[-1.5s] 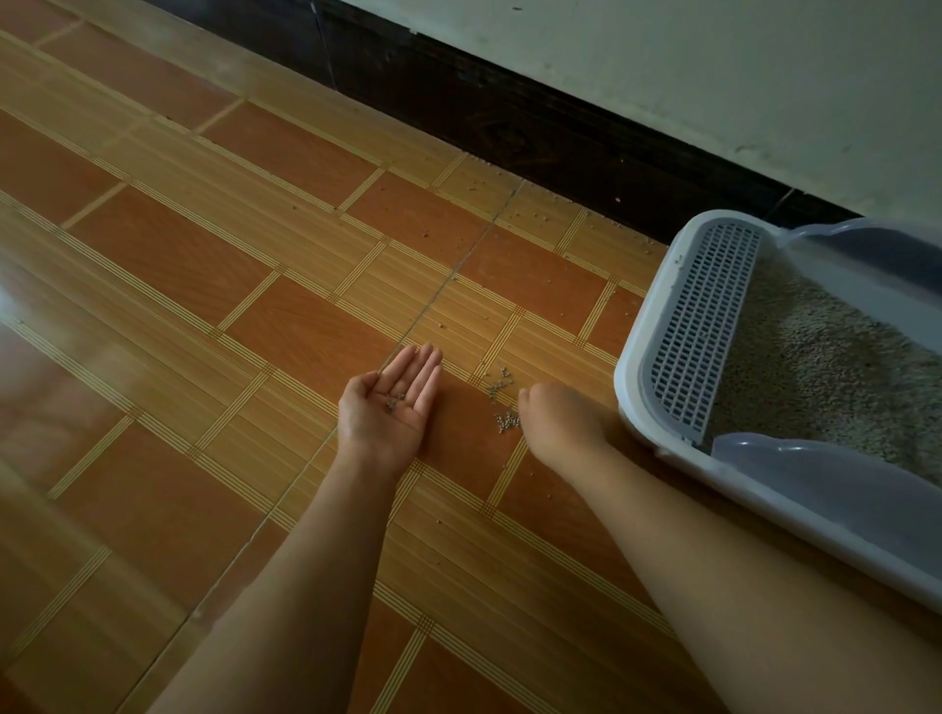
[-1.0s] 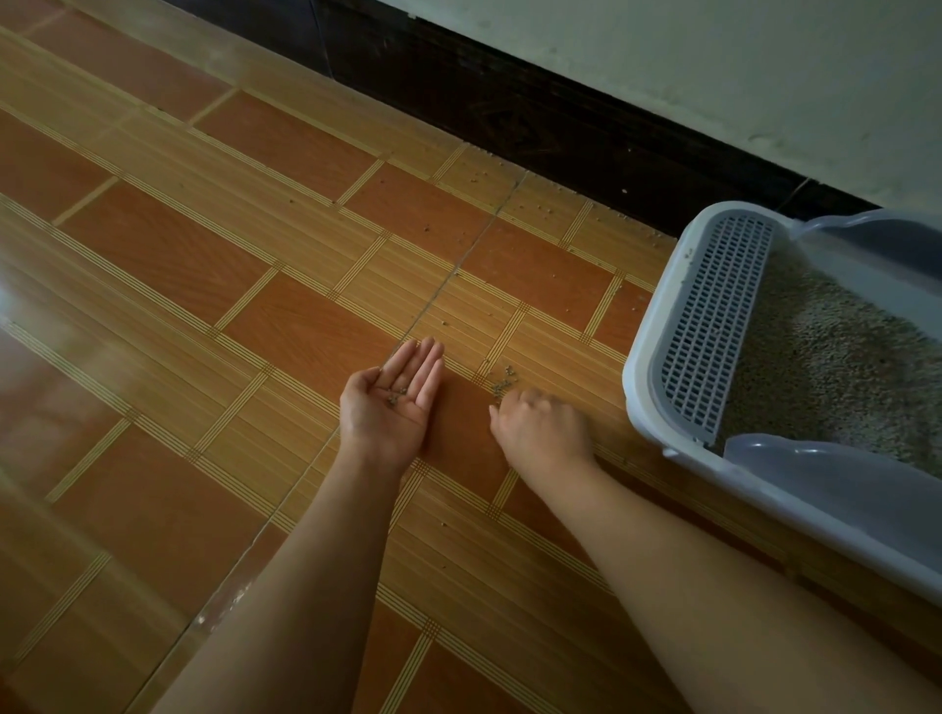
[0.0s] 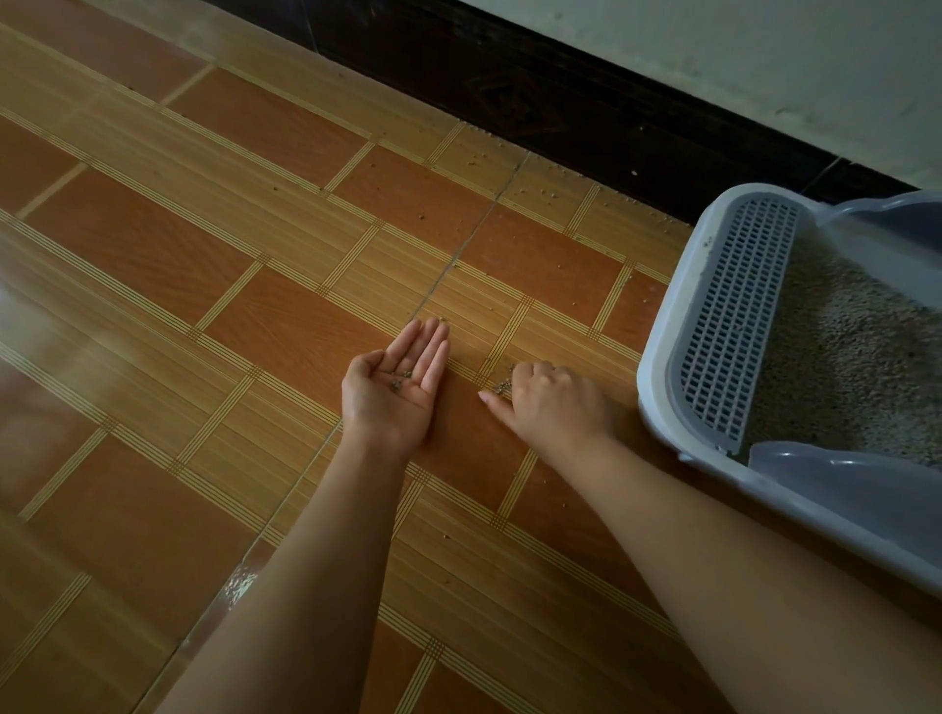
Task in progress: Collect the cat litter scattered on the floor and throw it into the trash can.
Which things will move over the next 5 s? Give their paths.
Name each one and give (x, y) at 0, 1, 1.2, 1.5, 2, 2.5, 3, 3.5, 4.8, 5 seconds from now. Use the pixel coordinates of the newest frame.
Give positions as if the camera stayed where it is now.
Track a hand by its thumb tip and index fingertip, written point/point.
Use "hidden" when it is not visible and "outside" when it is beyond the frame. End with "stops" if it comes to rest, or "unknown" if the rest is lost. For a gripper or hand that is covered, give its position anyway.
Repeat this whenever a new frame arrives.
small bunch of grey cat litter pellets: (397, 381) (395, 388) (395, 388) (397, 389) (393, 392) (388, 394) (377, 387) (364, 326) hidden hidden
pinch of grey cat litter pellets: (503, 387) (509, 397) (513, 392) hidden hidden hidden hidden (591, 310) hidden hidden
left hand: (393, 352)/(434, 325) (391, 358)/(433, 330) (389, 357)/(432, 327) (392, 358)/(434, 329) (393, 357)/(435, 330) (387, 361)/(428, 331) (375, 355)/(418, 323) (358, 288)/(411, 244) unknown
right hand: (475, 382)/(520, 372) (513, 368)/(521, 376) (529, 351)/(540, 359) (486, 350)/(526, 347) (486, 398)/(510, 398) (503, 387)/(498, 384) (539, 346)/(556, 369) (583, 267)/(597, 269) unknown

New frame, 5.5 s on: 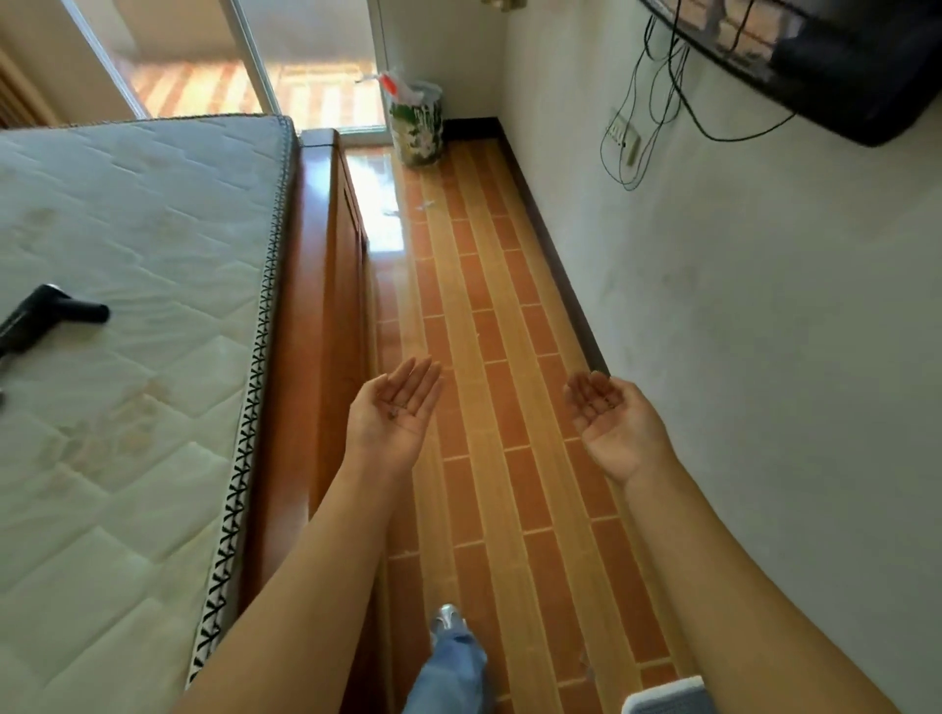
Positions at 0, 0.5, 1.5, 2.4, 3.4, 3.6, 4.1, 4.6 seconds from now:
small bunch of grey cat litter pellets: (395, 412) (369, 226) (352, 49) outside hidden hidden hidden hidden
pinch of grey cat litter pellets: (599, 406) (523, 203) hidden hidden hidden hidden hidden hidden
left hand: (398, 381)/(420, 363) (370, 202)/(386, 186) (351, 37)/(361, 25) outside (381, 26)/(388, 23) (389, 56)/(396, 55) (403, 94)/(409, 100) (402, 91)/(402, 100)
right hand: (603, 378)/(591, 374) (524, 188)/(511, 177) (452, 25)/(441, 15) outside (426, 20)/(418, 17) (428, 48)/(421, 45) (428, 94)/(424, 98) (424, 88)/(423, 94)

